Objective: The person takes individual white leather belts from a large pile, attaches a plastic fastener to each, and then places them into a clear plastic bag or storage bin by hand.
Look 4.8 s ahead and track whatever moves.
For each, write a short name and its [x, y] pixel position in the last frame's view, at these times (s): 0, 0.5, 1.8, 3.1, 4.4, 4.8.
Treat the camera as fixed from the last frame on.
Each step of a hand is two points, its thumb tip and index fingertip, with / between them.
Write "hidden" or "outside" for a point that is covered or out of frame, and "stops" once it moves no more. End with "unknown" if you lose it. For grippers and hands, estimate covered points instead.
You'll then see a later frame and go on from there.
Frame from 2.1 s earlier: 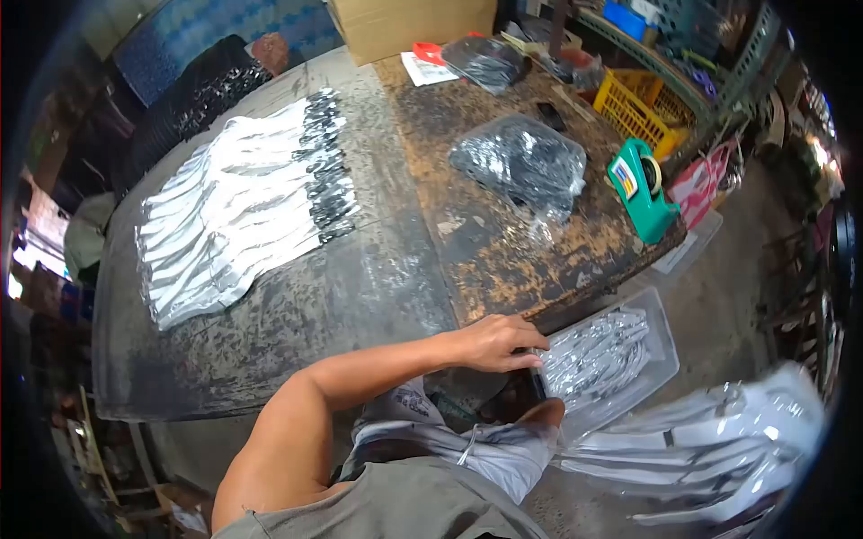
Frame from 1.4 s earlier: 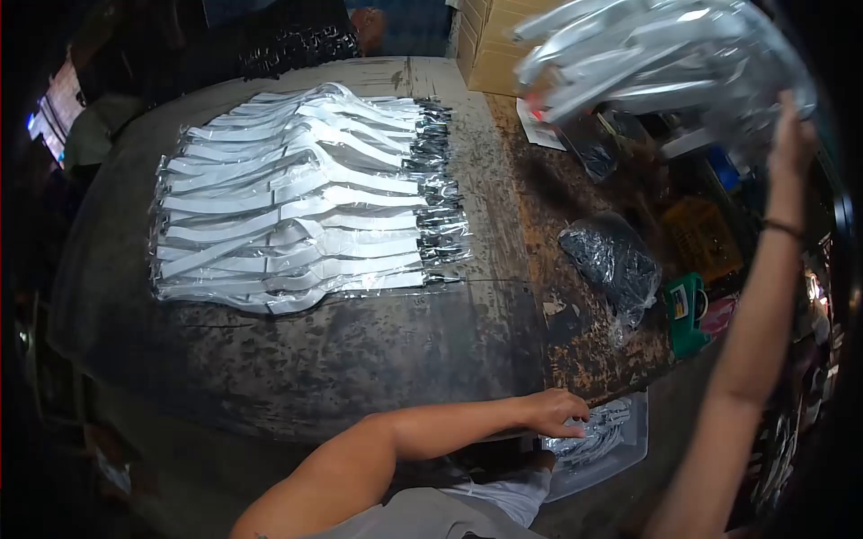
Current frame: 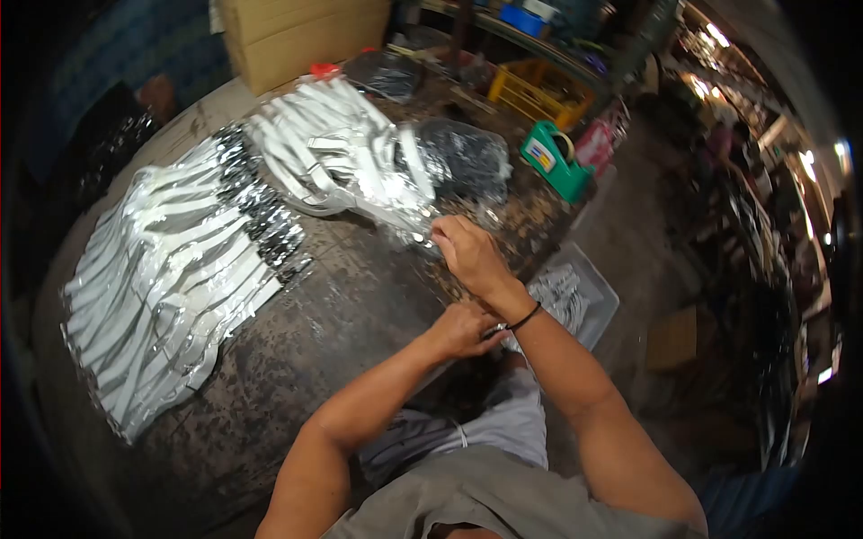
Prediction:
plastic-wrapped white belt: [371, 209] [410, 276] [325, 298] [303, 324] [352, 293] [365, 288]
left hand: [505, 339]/[506, 324] [477, 397]/[493, 363] [412, 407]/[416, 394] [434, 414]/[412, 404] [429, 409]/[416, 391] [440, 411]/[415, 390]
right hand: [440, 236]/[441, 227] [475, 399]/[476, 392] [486, 210]/[481, 199] [476, 200]/[485, 194] [487, 203]/[491, 200] [494, 211]/[502, 206]

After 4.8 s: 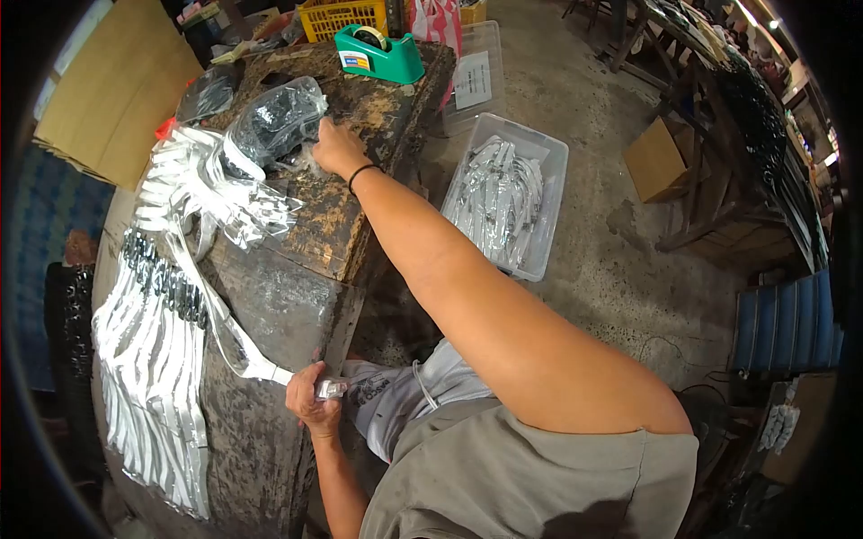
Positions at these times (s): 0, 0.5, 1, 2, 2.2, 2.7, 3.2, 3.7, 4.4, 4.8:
plastic-wrapped white belt: [216, 307] [220, 315] [210, 352] [210, 371] [198, 335] [169, 177] [163, 301] [230, 381] [275, 365] [283, 386]
black plastic fastener: [321, 128] [347, 236] [321, 317] [343, 321] [374, 309] [405, 270] [399, 275] [319, 330] hidden hidden
left hand: [347, 377]/[320, 366] [301, 370]/[307, 356] [255, 346]/[256, 318] [165, 230]/[185, 207] [243, 225]/[250, 214] [146, 69]/[138, 68] [121, 284]/[110, 284] [260, 331]/[263, 322] [302, 315]/[309, 316] [325, 333]/[325, 328]
right hand: [319, 150]/[329, 137] [344, 247]/[345, 230] [321, 351]/[315, 319] [349, 331]/[337, 308] [379, 315]/[369, 296] [403, 292]/[396, 283] [412, 303]/[405, 295] [315, 350]/[304, 328] [322, 320]/[329, 324] [318, 300]/[316, 300]

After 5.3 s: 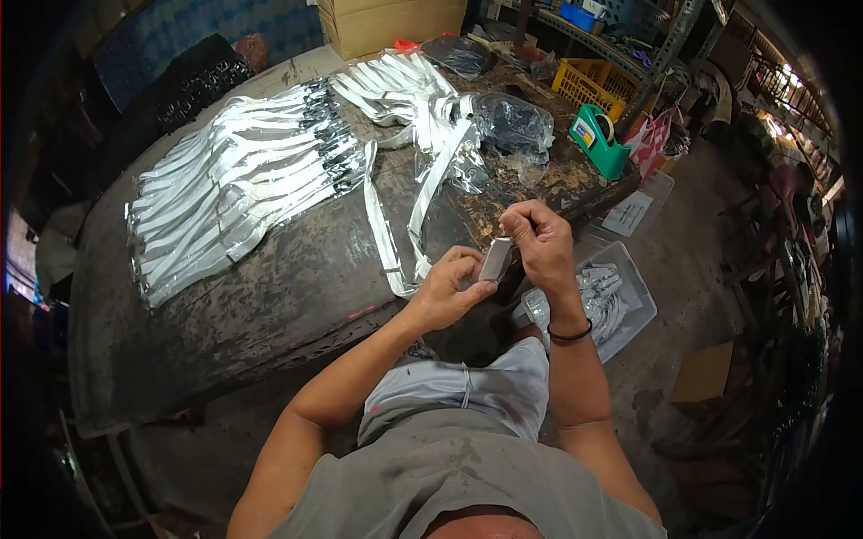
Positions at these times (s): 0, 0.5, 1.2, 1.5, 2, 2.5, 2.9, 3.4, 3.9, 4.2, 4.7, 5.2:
black plastic fastener: hidden hidden [532, 275] [532, 275] [520, 272] [512, 274] [504, 287] [510, 269] [504, 276] [505, 282] [513, 274] [513, 280]
left hand: [492, 283]/[487, 274] [497, 251]/[506, 256] [487, 252]/[488, 231] [486, 253]/[487, 231] [488, 265]/[493, 238] [500, 285]/[511, 261] [494, 297]/[503, 278] [485, 289]/[492, 289] [482, 294]/[483, 294] [484, 298]/[478, 300] [495, 298]/[492, 275] [493, 300]/[491, 281]
right hand: [504, 216]/[506, 218] [528, 230]/[528, 219] [524, 284]/[524, 266] [523, 280]/[523, 263] [513, 277]/[514, 262] [500, 282]/[507, 272] [521, 268]/[509, 279] [507, 260]/[505, 279] [502, 273]/[501, 288] [495, 277]/[502, 287] [514, 257]/[514, 283] [508, 274]/[509, 291]

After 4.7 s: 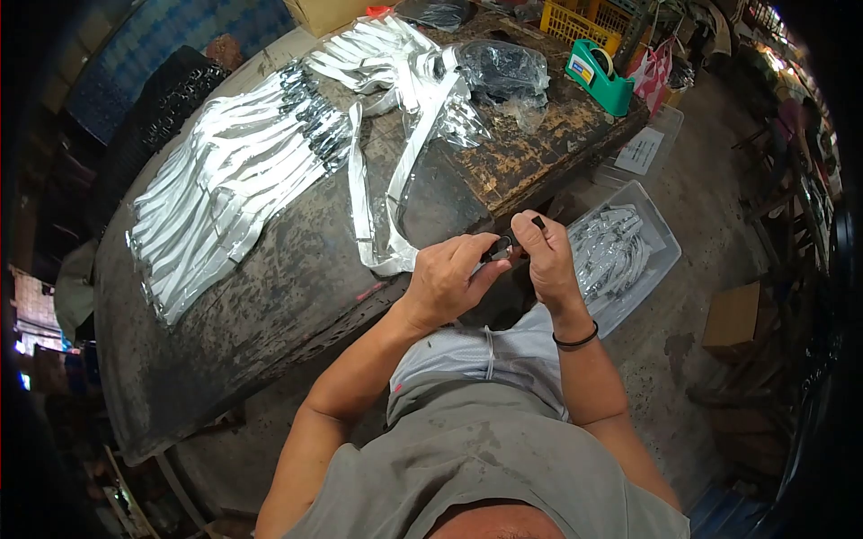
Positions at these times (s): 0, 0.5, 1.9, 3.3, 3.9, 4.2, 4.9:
black plastic fastener: [519, 233] [521, 239] [528, 244] [539, 208] [550, 204] [548, 202] [531, 205]
left hand: [503, 262]/[495, 237] [502, 264]/[495, 243] [505, 263]/[500, 243] [504, 239]/[503, 237] [506, 226]/[514, 220] [500, 222]/[507, 209] [489, 221]/[498, 203]
right hand: [517, 214]/[522, 242] [513, 234]/[518, 252] [527, 232]/[531, 257] [540, 192]/[546, 196] [551, 194]/[560, 190] [556, 190]/[566, 184] [525, 193]/[539, 182]

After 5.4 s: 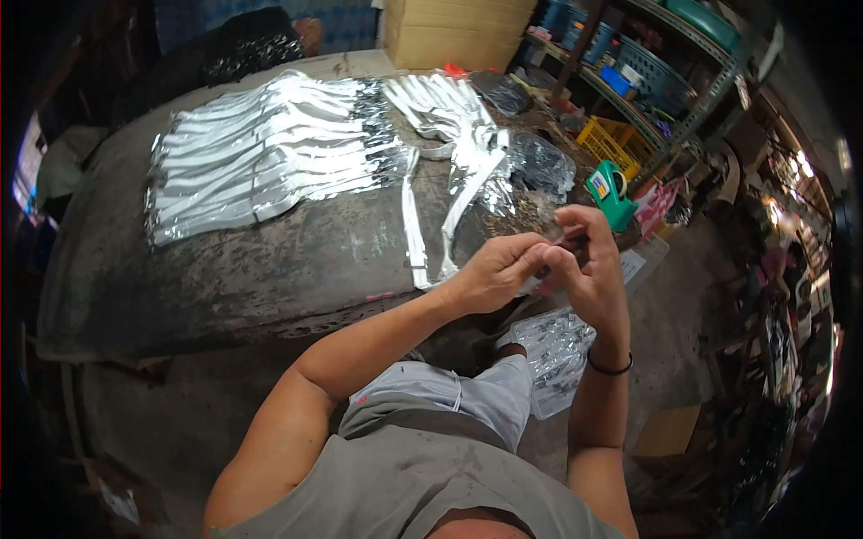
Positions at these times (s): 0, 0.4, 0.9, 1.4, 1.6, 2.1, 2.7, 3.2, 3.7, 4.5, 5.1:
plastic-wrapped white belt: [442, 267] [447, 226] [526, 189] [509, 3] outside [345, 17] [291, 102] [262, 103] [261, 122] [264, 120] [266, 109]
black plastic fastener: [566, 245] [598, 219] [701, 45] outside outside outside [431, 36] [371, 95] [374, 110] [382, 114] [376, 117]
left hand: [548, 246]/[554, 264] [529, 300]/[543, 278] [566, 151]/[603, 162] outside/[569, 46] [390, 11]/[492, 28] [253, 179]/[295, 177] [204, 164]/[212, 168] [180, 125]/[180, 122] [220, 118]/[222, 106] [219, 119]/[215, 121] [208, 89]/[195, 102]
right hand: [561, 237]/[562, 226] [609, 201]/[622, 195] [692, 17]/[712, 13] unknown

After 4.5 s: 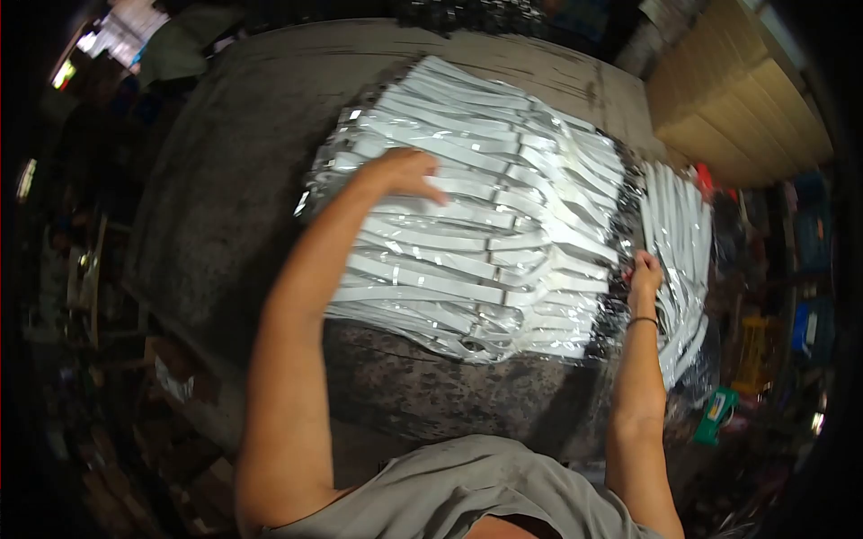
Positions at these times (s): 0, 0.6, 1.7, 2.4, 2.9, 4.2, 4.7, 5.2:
black plastic fastener: hidden hidden hidden hidden hidden [699, 419] [697, 443] [682, 453]
plastic-wrapped white belt: hidden hidden hidden hidden hidden [686, 334] [689, 355] [704, 408]
left hand: [440, 203]/[426, 179] [424, 129]/[393, 131] [471, 383]/[469, 355] [536, 428]/[546, 412] [605, 459]/[617, 449] [659, 376]/[653, 375] [657, 396]/[654, 389] [644, 461]/[646, 456]
right hand: [638, 252]/[635, 252] [631, 253]/[628, 250] [579, 423]/[580, 419] [629, 468]/[629, 465] [680, 415]/[689, 402] [702, 427]/[701, 422] [712, 438]/[710, 435] [669, 463]/[681, 444]

